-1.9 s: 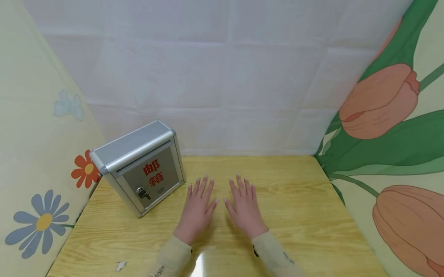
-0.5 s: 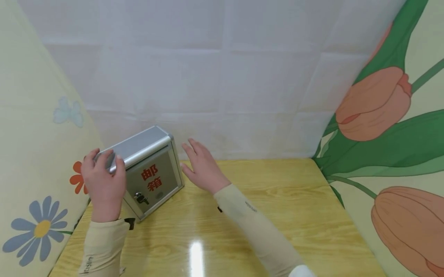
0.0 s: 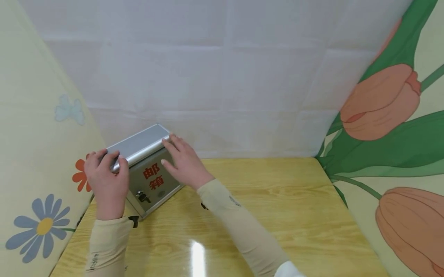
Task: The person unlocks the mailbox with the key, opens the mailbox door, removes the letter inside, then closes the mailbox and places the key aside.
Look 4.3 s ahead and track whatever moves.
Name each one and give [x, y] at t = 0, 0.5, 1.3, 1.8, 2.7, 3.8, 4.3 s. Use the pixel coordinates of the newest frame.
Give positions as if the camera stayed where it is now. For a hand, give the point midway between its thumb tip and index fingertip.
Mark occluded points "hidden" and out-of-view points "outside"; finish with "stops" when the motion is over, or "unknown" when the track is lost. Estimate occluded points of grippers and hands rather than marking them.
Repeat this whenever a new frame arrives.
silver metal mailbox: [141, 170] [148, 169] [170, 169] [185, 168] [213, 171] [224, 173] [224, 173]
left hand: [118, 155] [125, 154] [148, 151] [165, 150] [199, 151] [204, 153] [204, 153]
right hand: [162, 150] [164, 149] [187, 149] [204, 151] [234, 155] [248, 158] [248, 158]

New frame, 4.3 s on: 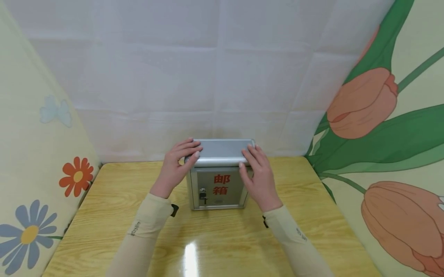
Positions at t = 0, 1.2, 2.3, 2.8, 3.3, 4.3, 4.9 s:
right hand: [244, 157] [223, 183] [203, 199] [201, 201] [202, 202] stops

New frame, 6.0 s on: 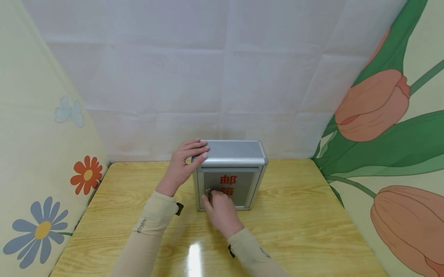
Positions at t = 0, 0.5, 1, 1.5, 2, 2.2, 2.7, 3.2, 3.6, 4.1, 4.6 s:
black-headed mailbox keys: [210, 195] [210, 198] [211, 199] hidden hidden hidden hidden [244, 237] hidden hidden hidden
right hand: [206, 204] [207, 206] [209, 200] [197, 187] [196, 189] [196, 190] [206, 205] [236, 225] [268, 230] [298, 217] [309, 207]

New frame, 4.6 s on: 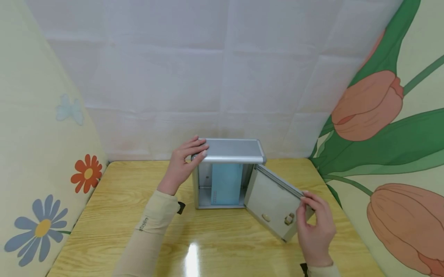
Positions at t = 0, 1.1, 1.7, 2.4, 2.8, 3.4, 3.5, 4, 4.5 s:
light blue envelope: [226, 184] [226, 184] [226, 184] [222, 181] [222, 181] [220, 182] [220, 182] [219, 182] [218, 175]
right hand: [307, 202] [247, 200] [227, 188] [231, 181] [233, 180] [233, 181] [233, 182] [233, 185] [235, 188]

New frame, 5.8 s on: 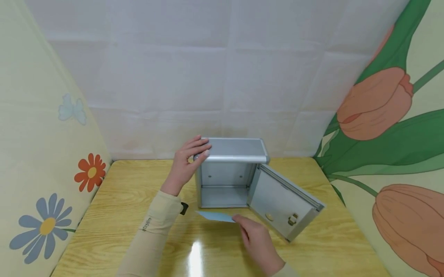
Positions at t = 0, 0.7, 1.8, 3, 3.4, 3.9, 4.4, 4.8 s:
light blue envelope: [222, 218] [229, 232] [229, 234] [228, 228] stops
right hand: [238, 224] [227, 242] [229, 248] [228, 239] [224, 231] [230, 215] [258, 198] [282, 190]

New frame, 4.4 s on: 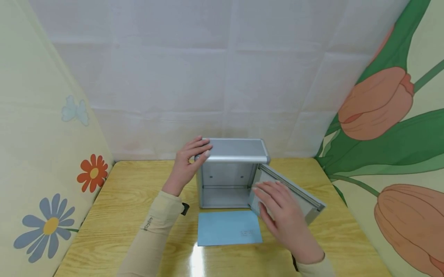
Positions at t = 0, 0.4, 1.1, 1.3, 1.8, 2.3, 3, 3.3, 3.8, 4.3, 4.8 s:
right hand: [259, 198] [283, 190] [291, 198] [284, 203] [251, 216] [223, 199] [214, 177] [213, 173] [215, 170] [214, 173] [214, 193]

